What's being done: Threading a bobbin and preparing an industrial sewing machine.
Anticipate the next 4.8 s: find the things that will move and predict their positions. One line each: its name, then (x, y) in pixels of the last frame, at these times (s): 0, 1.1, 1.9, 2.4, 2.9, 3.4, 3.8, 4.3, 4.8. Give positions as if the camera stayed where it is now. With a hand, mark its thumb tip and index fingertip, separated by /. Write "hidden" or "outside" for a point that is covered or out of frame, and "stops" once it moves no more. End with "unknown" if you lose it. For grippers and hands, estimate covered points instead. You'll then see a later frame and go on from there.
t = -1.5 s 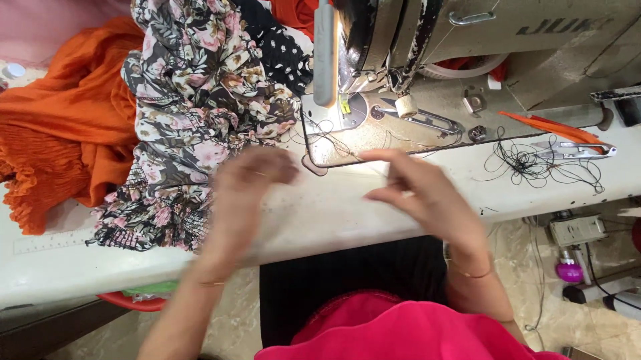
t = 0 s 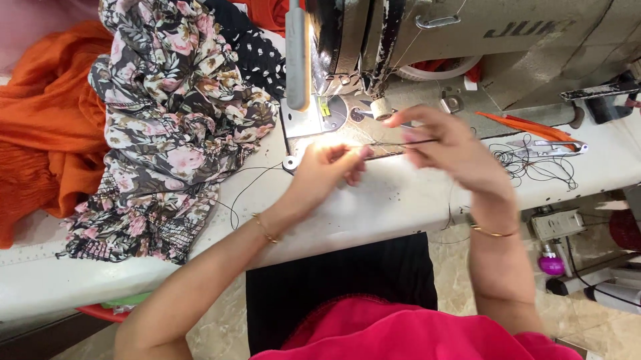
tangled length of black thread: (379, 146) (337, 155) (345, 173) (353, 175) (347, 176) (339, 182) (340, 179) (354, 178) (359, 175)
small silver bobbin: (290, 163) (272, 146) stops
left hand: (360, 153)/(371, 157) (336, 187)/(335, 183) (341, 179)/(347, 177) (348, 186)/(350, 180) (307, 185)/(310, 185) (319, 180)/(329, 180) (316, 184)/(319, 185) (350, 182)/(342, 169) (336, 184)/(333, 180)
right hand: (413, 142)/(397, 125) (353, 147)/(358, 141) (352, 181)/(356, 174) (360, 181)/(362, 176) (417, 151)/(419, 150) (372, 168)/(371, 153) (371, 168)/(374, 169) (362, 169)/(365, 168) (383, 151)/(386, 154)

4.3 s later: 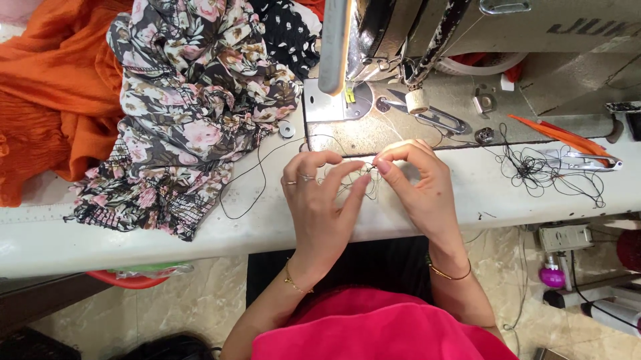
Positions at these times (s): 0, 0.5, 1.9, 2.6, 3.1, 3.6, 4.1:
tangled length of black thread: (369, 174) (373, 171) (369, 161) (363, 159) (363, 161) (370, 167) (359, 170)
left hand: (365, 178)/(358, 164) (350, 178)/(346, 174) (359, 169)/(358, 167) (362, 170)/(359, 168) (361, 171)/(359, 166) (365, 170)/(367, 160) (365, 170)/(356, 155)
right hand: (378, 165)/(381, 164) (402, 148)/(405, 151) (389, 156)/(395, 146) (372, 168)/(374, 161) (367, 173)/(371, 161) (375, 167)/(379, 164) (380, 162)/(385, 161)

